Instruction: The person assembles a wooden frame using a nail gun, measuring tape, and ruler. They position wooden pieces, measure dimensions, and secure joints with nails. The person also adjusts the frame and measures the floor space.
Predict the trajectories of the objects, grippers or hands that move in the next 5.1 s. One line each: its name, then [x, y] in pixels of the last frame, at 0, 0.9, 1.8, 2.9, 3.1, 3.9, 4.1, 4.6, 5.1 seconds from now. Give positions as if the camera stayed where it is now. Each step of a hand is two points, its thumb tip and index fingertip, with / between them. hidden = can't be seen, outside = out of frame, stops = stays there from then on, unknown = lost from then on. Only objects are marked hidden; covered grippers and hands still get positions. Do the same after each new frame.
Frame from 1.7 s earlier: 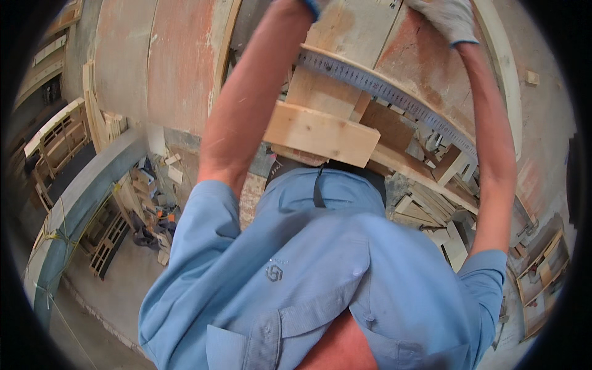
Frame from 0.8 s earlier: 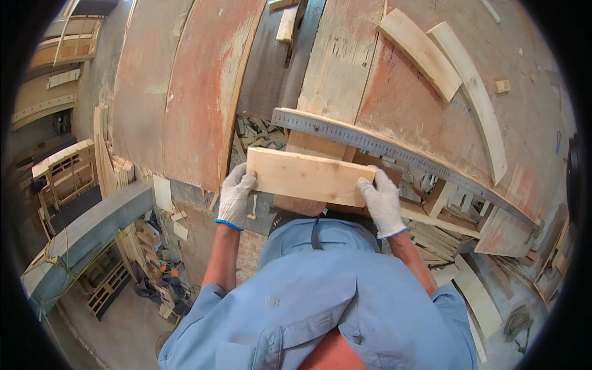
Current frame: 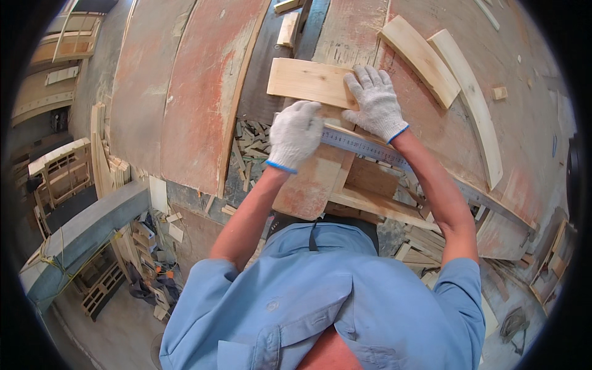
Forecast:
short wooden plank with knots: [316, 83] [325, 73] [330, 56] [350, 55] [358, 53] [348, 66] [356, 78] [387, 126] [320, 219]
short plain wooden plank: [422, 60] [422, 60] [422, 60] [422, 60] [417, 46] [395, 80] [402, 92] [413, 101] hidden
left hand: [318, 117]/[317, 106] [334, 96]/[331, 96] [336, 75]/[333, 77] [340, 55]/[346, 61] [355, 54]/[352, 55] [351, 61]/[353, 59] [362, 73]/[366, 72] [388, 150]/[379, 134] [311, 252]/[303, 239]
right hand: [349, 112]/[350, 76] [359, 102]/[359, 66] [363, 84]/[363, 49] [370, 69]/[386, 49] [418, 60]/[435, 54] [414, 83]/[412, 87] [415, 95]/[406, 99] [419, 154]/[409, 148] [333, 243]/[327, 235]

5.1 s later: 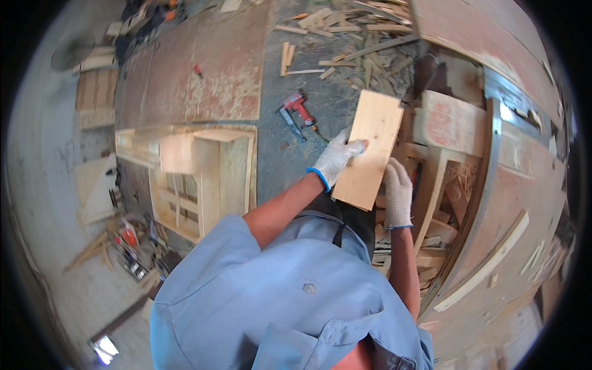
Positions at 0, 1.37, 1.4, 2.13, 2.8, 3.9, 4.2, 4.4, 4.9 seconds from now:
short wooden plank with knots: [370, 148] [271, 182] stops
left hand: [365, 145]/[363, 132] [288, 221]/[287, 222] [286, 221]/[285, 222] [295, 189]/[299, 188] [283, 199]/[285, 200] [296, 216]/[299, 213] [295, 221]/[299, 220] [292, 215]/[297, 215] [284, 213]/[290, 212]
right hand: [390, 168]/[385, 160] [371, 198]/[369, 203] [372, 196]/[370, 200] [373, 242]/[368, 246] [380, 208]/[377, 213] [396, 142]/[401, 133] [418, 136]/[423, 127] [424, 141]/[434, 137] [331, 151]/[337, 147]

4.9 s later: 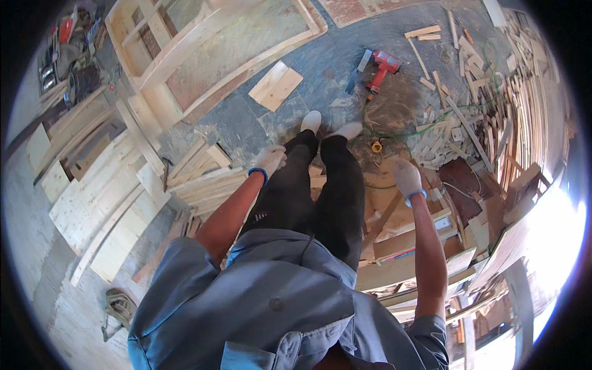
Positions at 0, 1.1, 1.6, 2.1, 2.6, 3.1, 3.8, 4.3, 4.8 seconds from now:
short wooden plank with knots: [280, 90] [286, 88] [288, 79] [297, 15] [300, 15] [299, 13] [299, 16] stops
left hand: [281, 149]/[285, 151] [278, 92]/[275, 89] [284, 83]/[283, 77] [290, 14]/[293, 14] [297, 16]/[298, 16] [296, 13]/[296, 11] [294, 15]/[295, 13] stops
right hand: [391, 167]/[393, 164] [304, 94]/[304, 98] [300, 75]/[297, 77] [331, 65]/[328, 66] [329, 74]/[327, 77] [331, 74]/[329, 78] [332, 73]/[329, 79] [331, 74]/[328, 80] [306, 52]/[307, 43]

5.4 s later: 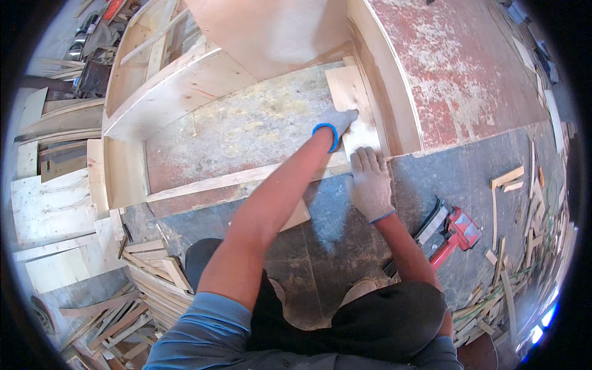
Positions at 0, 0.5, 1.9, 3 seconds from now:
short wooden plank with knots: [354, 109] [356, 111] [358, 127] [372, 124]
red pneumatic nail gun: [449, 236] [449, 236] [443, 235] [430, 184]
right hand: [352, 175]/[357, 155] [354, 181]/[358, 158] [442, 238]/[443, 234] [411, 222]/[418, 209]

